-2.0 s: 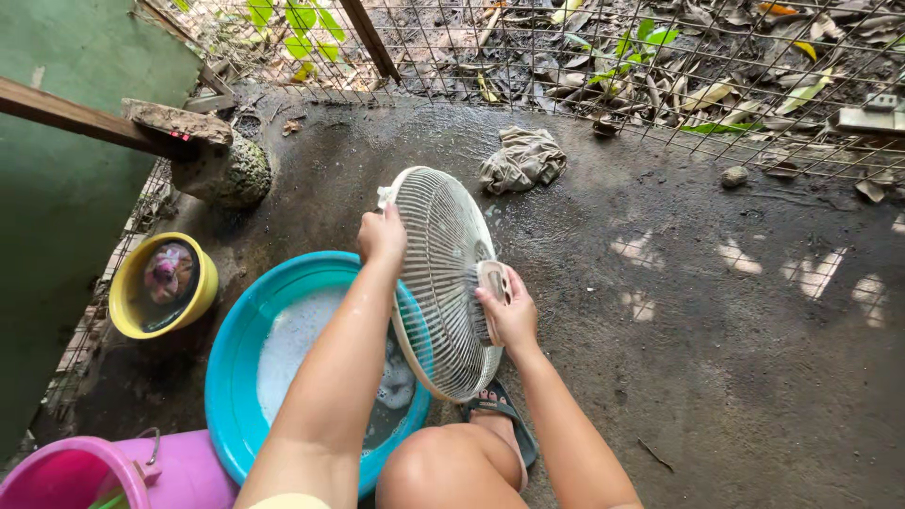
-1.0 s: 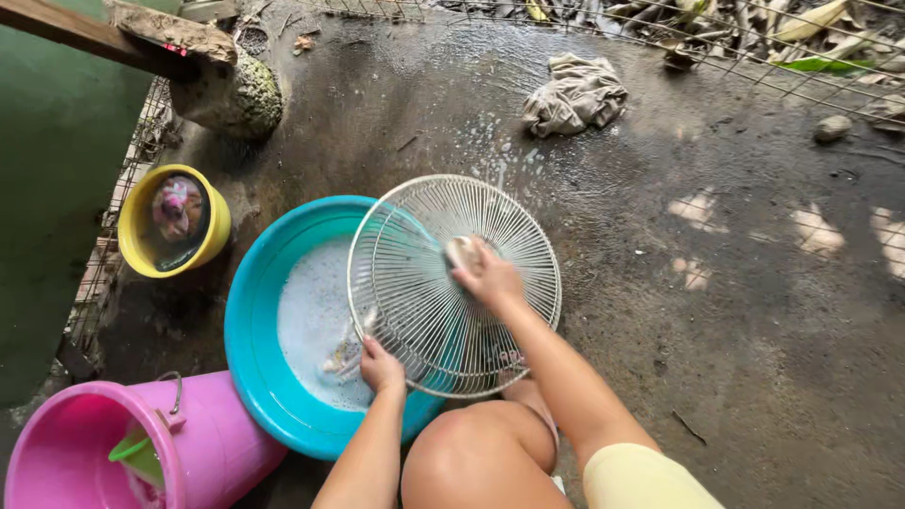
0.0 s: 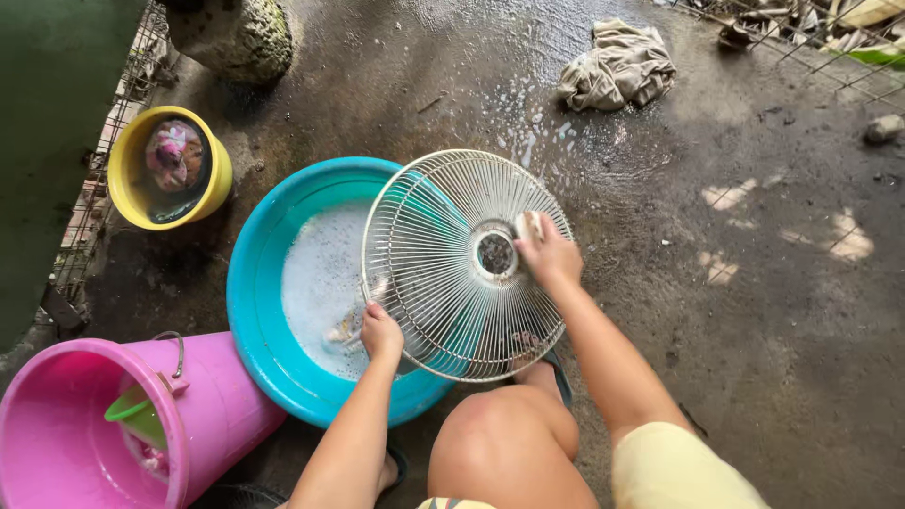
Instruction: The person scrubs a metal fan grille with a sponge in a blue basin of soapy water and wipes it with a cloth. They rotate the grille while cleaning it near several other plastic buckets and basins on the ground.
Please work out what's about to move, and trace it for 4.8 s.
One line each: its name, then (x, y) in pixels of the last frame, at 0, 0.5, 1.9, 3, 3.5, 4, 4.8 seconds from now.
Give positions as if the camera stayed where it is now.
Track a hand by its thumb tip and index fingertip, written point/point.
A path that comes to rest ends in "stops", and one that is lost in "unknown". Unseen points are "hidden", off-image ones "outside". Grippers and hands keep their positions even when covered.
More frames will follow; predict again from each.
white wire fan grille: (468, 264) (465, 269) (479, 246) (520, 237) (538, 174) (520, 185) (494, 155)
beige scrub brush: (530, 229) (468, 248) (437, 273) (565, 106) (578, 116) (526, 190) (513, 254)
left hand: (368, 302)/(373, 311) (366, 301)/(371, 310) (382, 192)/(393, 208) (455, 192)/(483, 195) (507, 170)/(511, 171) (481, 131)/(495, 145) (449, 108)/(478, 112)
right hand: (511, 248)/(535, 221) (463, 268)/(467, 228) (437, 298)/(438, 247) (553, 124)/(577, 81) (561, 104)/(621, 45) (516, 207)/(556, 148) (504, 273)/(527, 227)

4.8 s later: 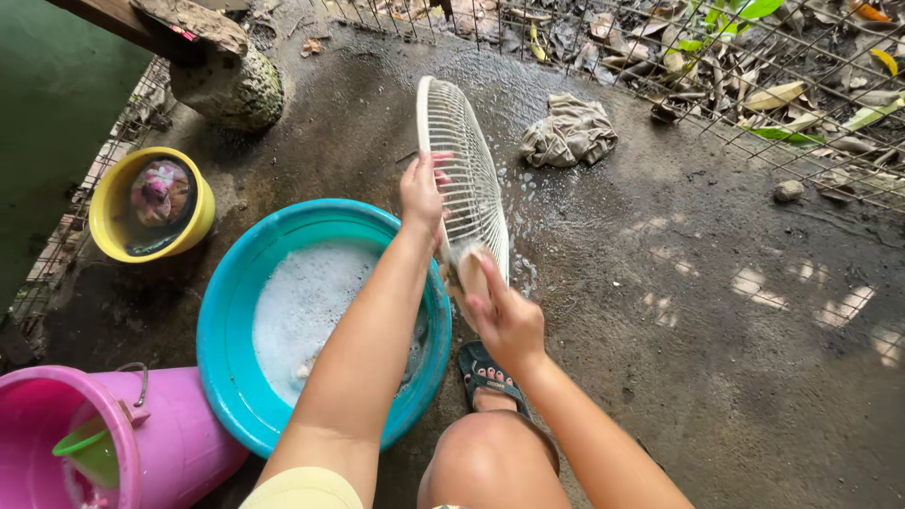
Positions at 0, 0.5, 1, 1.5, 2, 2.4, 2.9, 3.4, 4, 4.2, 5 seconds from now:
white wire fan grille: (462, 198) (449, 207) (455, 203) (451, 193) (511, 229) (563, 253) (538, 241) (559, 233) (548, 220) (543, 212) (501, 200)
beige scrub brush: (477, 280) (441, 147) (498, 287) (461, 245) (597, 245) (605, 245) (603, 225) (524, 209) (635, 235) (563, 160) (553, 237)
left hand: (422, 157)/(448, 161) (407, 160)/(429, 155) (410, 158)/(435, 167) (408, 157)/(431, 168) (483, 194)/(496, 223) (515, 209)/(512, 218) (462, 185)/(453, 202) (464, 181)/(459, 195) (465, 187)/(462, 199) (449, 184)/(452, 199) (407, 271)/(417, 286)
right hand: (469, 298)/(488, 254) (430, 162)/(455, 99) (492, 303)/(511, 261) (461, 258)/(475, 213) (612, 257)/(615, 240) (553, 261)/(593, 258) (560, 234)/(592, 242) (479, 214)/(520, 229) (643, 210)/(639, 229) (553, 176)/(581, 177) (561, 218)/(546, 234)

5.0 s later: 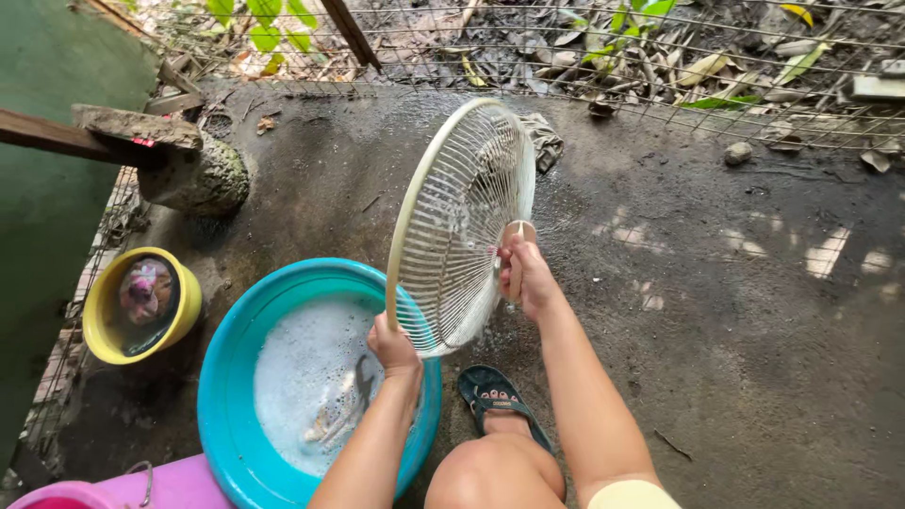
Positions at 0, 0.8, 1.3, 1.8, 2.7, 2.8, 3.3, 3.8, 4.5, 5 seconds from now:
white wire fan grille: (462, 226) (473, 274) (506, 269) (506, 255) (509, 264) (515, 252) (497, 253) (501, 247) (478, 282) (488, 304)
beige scrub brush: (518, 252) (549, 294) (458, 317) (559, 154) (544, 223) (559, 180) (538, 330) (504, 221) (493, 249) (594, 415)
left hand: (386, 313)/(398, 326) (409, 267)/(430, 268) (431, 277)/(462, 275) (452, 259)/(486, 261) (492, 231)/(504, 233) (489, 226)/(504, 227) (468, 233)/(491, 237) (482, 237)/(498, 237) (466, 294)/(479, 283) (470, 309)/(483, 307)
right hand: (519, 232)/(512, 250) (523, 317)/(537, 310) (414, 398)/(439, 382) (510, 180)/(530, 185) (536, 210)/(548, 219) (548, 164)/(561, 161) (536, 332)/(546, 310) (492, 198)/(507, 185) (493, 269)/(506, 269) (586, 408)/(594, 391)

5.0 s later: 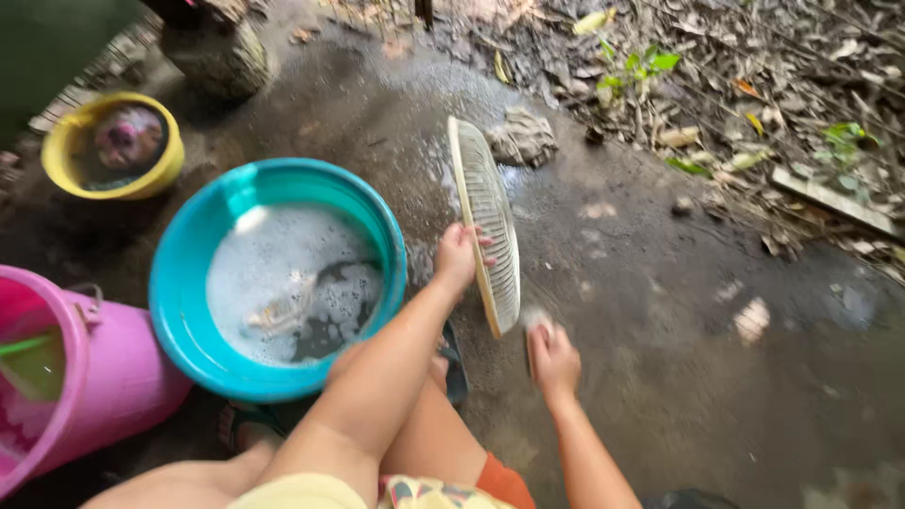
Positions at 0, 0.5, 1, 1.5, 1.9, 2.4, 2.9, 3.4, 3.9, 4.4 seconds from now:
white wire fan grille: (484, 226) (545, 253) (518, 240) (503, 236) (498, 240) (508, 245) (515, 253) (549, 264) (522, 285) (513, 267)
beige scrub brush: (537, 339) (527, 260) (579, 198) (510, 211) (522, 206) (599, 196) (583, 166) (541, 236) (525, 240) (600, 249)
left hand: (469, 224)/(478, 228) (502, 242)/(503, 248) (497, 232)/(478, 245) (465, 236)/(447, 249) (459, 243)/(443, 256) (469, 260)/(450, 273) (482, 260)/(460, 273) (498, 250)/(492, 249) (501, 229)/(485, 222) (454, 211)/(450, 242)
right hand: (534, 329)/(542, 323) (499, 284)/(517, 285) (579, 187)/(592, 205) (475, 223)/(499, 219) (495, 212)/(492, 209) (592, 171)/(602, 188) (553, 188)/(574, 191) (499, 227)/(524, 244) (516, 251)/(535, 251) (600, 251)/(606, 257)

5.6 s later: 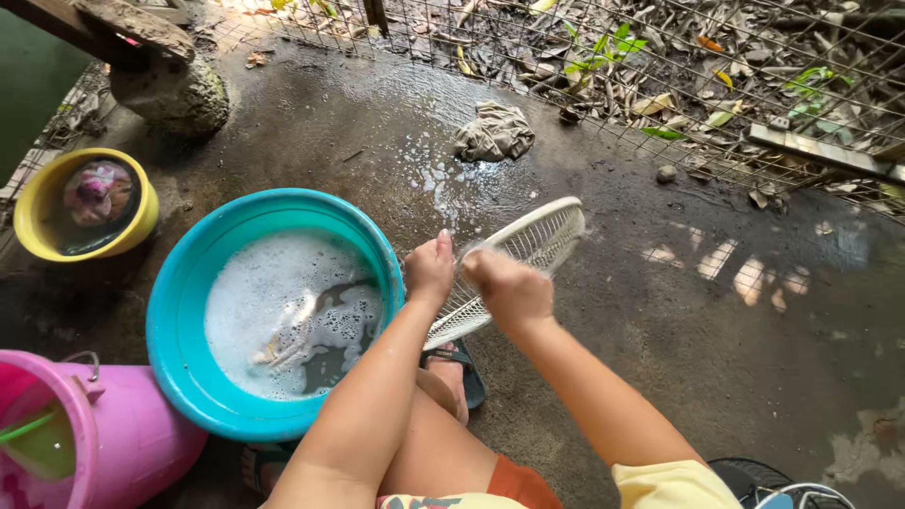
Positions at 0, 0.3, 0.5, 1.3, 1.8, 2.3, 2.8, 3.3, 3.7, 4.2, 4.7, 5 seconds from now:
white wire fan grille: (502, 271) (493, 274) (493, 273) (490, 278) (480, 274) (485, 270) (487, 269) (339, 279) (162, 368) (118, 321) (111, 298) (110, 297)
beige scrub brush: (485, 260) (510, 239) (572, 225) (496, 259) (562, 220) (586, 263) (579, 284) (447, 149) (166, 233) (279, 209) (342, 285) (314, 344)
left hand: (445, 232)/(447, 258) (449, 230)/(460, 256) (441, 228)/(452, 256) (440, 240)/(445, 256) (437, 243)/(435, 264) (469, 260)/(445, 266) (469, 256)/(445, 276) (233, 294)/(192, 322) (81, 395)/(57, 408) (75, 365)/(75, 394) (62, 360)/(67, 381) (60, 352)/(66, 356)
right hand: (478, 251)/(486, 248) (499, 241)/(512, 239) (541, 226)/(551, 228) (436, 313)/(461, 303) (553, 206)/(574, 227) (608, 241)/(599, 257) (591, 267)/(587, 275) (448, 182)/(450, 164) (172, 265)/(172, 245) (257, 229)/(270, 221) (328, 303)/(333, 294) (301, 358)/(311, 351)

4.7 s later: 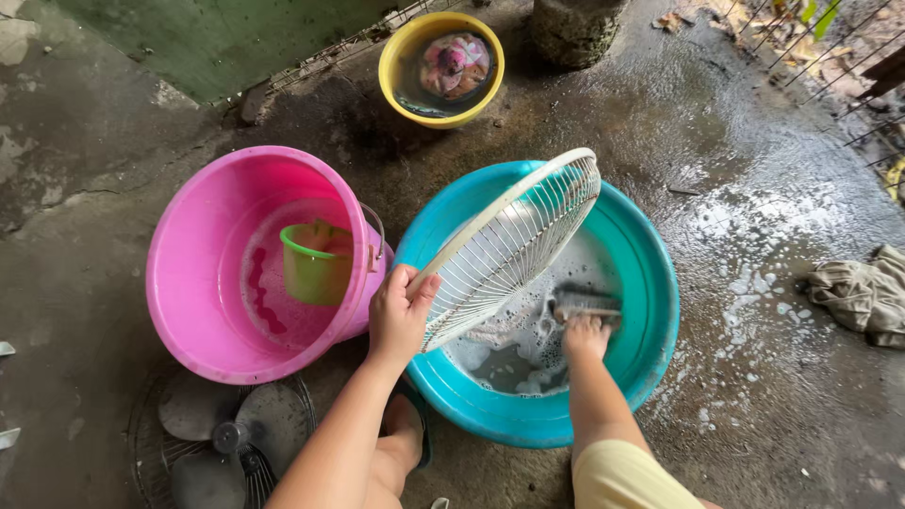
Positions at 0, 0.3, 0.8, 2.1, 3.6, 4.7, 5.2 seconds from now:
white wire fan grille: (503, 249) (507, 251) (476, 336) (493, 310) (464, 257) (461, 311) (458, 292)
beige scrub brush: (585, 307) (525, 338) (498, 316) (547, 297) (579, 307) stops
small wet whitish cloth: (495, 328) hidden hidden hidden (514, 359) (483, 280) (474, 282)
left hand: (438, 276)/(419, 287) (445, 272)/(434, 267) (501, 296)/(494, 284) (491, 292)/(492, 282) (383, 269)/(373, 262) (437, 256)/(451, 244) (471, 250)/(504, 244)
right hand: (570, 320)/(575, 312) (516, 349)/(523, 346) (518, 310)/(530, 319) (527, 302)/(550, 312) (491, 402)/(503, 374) (485, 316)/(504, 291) (450, 294)/(470, 254)

